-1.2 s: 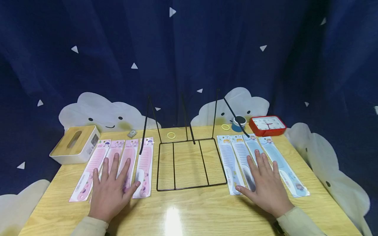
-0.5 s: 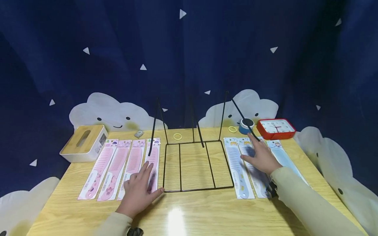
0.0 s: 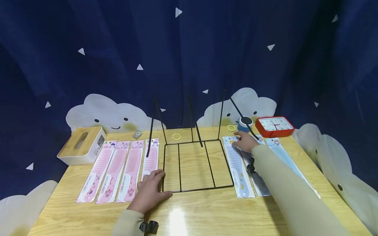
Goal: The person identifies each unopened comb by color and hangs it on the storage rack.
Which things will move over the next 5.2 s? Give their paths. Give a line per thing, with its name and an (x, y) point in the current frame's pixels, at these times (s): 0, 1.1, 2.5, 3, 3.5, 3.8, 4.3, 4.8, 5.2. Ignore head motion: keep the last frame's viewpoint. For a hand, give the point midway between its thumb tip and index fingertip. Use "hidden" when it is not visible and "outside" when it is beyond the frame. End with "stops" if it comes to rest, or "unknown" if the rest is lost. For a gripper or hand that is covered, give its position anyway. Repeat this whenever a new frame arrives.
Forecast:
packaged light blue comb: (237, 166) (212, 180) (188, 127) (188, 124) stops
packaged light blue comb: (253, 170) (253, 170) (253, 170) (253, 170) (253, 170) (249, 163) (249, 168) (212, 180) (193, 190)
right hand: (235, 138) (216, 144) (196, 100) (199, 101) (237, 132) (249, 138) (248, 139) (224, 141) (210, 151)

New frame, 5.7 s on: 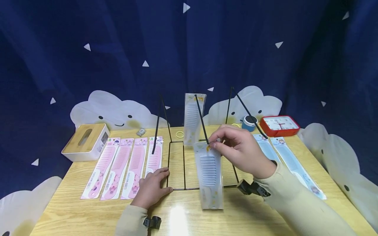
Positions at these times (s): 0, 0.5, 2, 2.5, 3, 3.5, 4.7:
packaged light blue comb: (209, 174) (210, 176) (195, 125) stops
packaged blue comb: (270, 153) (270, 153) hidden (272, 163) (266, 166) (258, 169) (210, 179)
right hand: (212, 145) (213, 144) (241, 121) (264, 139) (259, 140) (255, 139) (215, 142)

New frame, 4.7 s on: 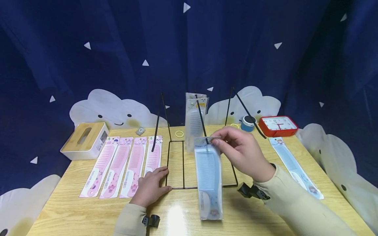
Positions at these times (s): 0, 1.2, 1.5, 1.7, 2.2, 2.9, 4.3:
packaged blue comb: (209, 178) (195, 130) stops
packaged blue comb: (294, 167) (294, 167) (294, 167) (286, 160) (275, 150) (238, 169) (202, 143)
right hand: (214, 141) (213, 115) (246, 127) (267, 132) (276, 141) (229, 135) (205, 115)

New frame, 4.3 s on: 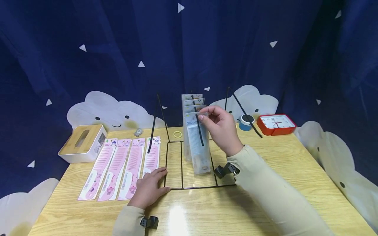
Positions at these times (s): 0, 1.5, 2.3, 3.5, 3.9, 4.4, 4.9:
packaged pink comb: (152, 160) (152, 160) (152, 160) (154, 170) (153, 174) (157, 186) (158, 186)
left hand: (170, 179) (170, 180) (167, 172) (154, 144) (149, 141) (141, 157) (149, 155)
right hand: (201, 115) (227, 172) stops

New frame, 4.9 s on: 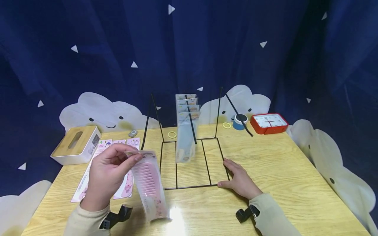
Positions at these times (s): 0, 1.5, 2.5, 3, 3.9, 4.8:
packaged pink comb: (149, 185) (157, 125) (154, 100) stops
packaged pink comb: (126, 182) (126, 182) (133, 173) (139, 193) (149, 193) (147, 167)
left hand: (140, 154) (152, 102) (137, 145) (141, 159) (144, 159) (142, 147)

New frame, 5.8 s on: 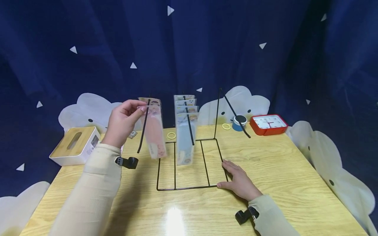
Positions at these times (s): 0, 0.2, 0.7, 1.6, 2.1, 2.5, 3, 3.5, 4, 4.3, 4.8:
packaged pink comb: (154, 132) (155, 133) (151, 110) stops
packaged pink comb: (113, 149) (113, 149) (113, 149) (117, 186) (141, 181) (144, 183) (153, 158) (154, 138) stops
packaged pink comb: (90, 169) (90, 169) (90, 169) (90, 169) (90, 169) (90, 169) (90, 169) (96, 159) (101, 151) (104, 146) (109, 178)
left hand: (148, 106) (147, 104) (122, 137) (124, 150) (128, 162) (132, 152) (138, 129) (143, 113) (122, 124) (112, 147) (113, 163)

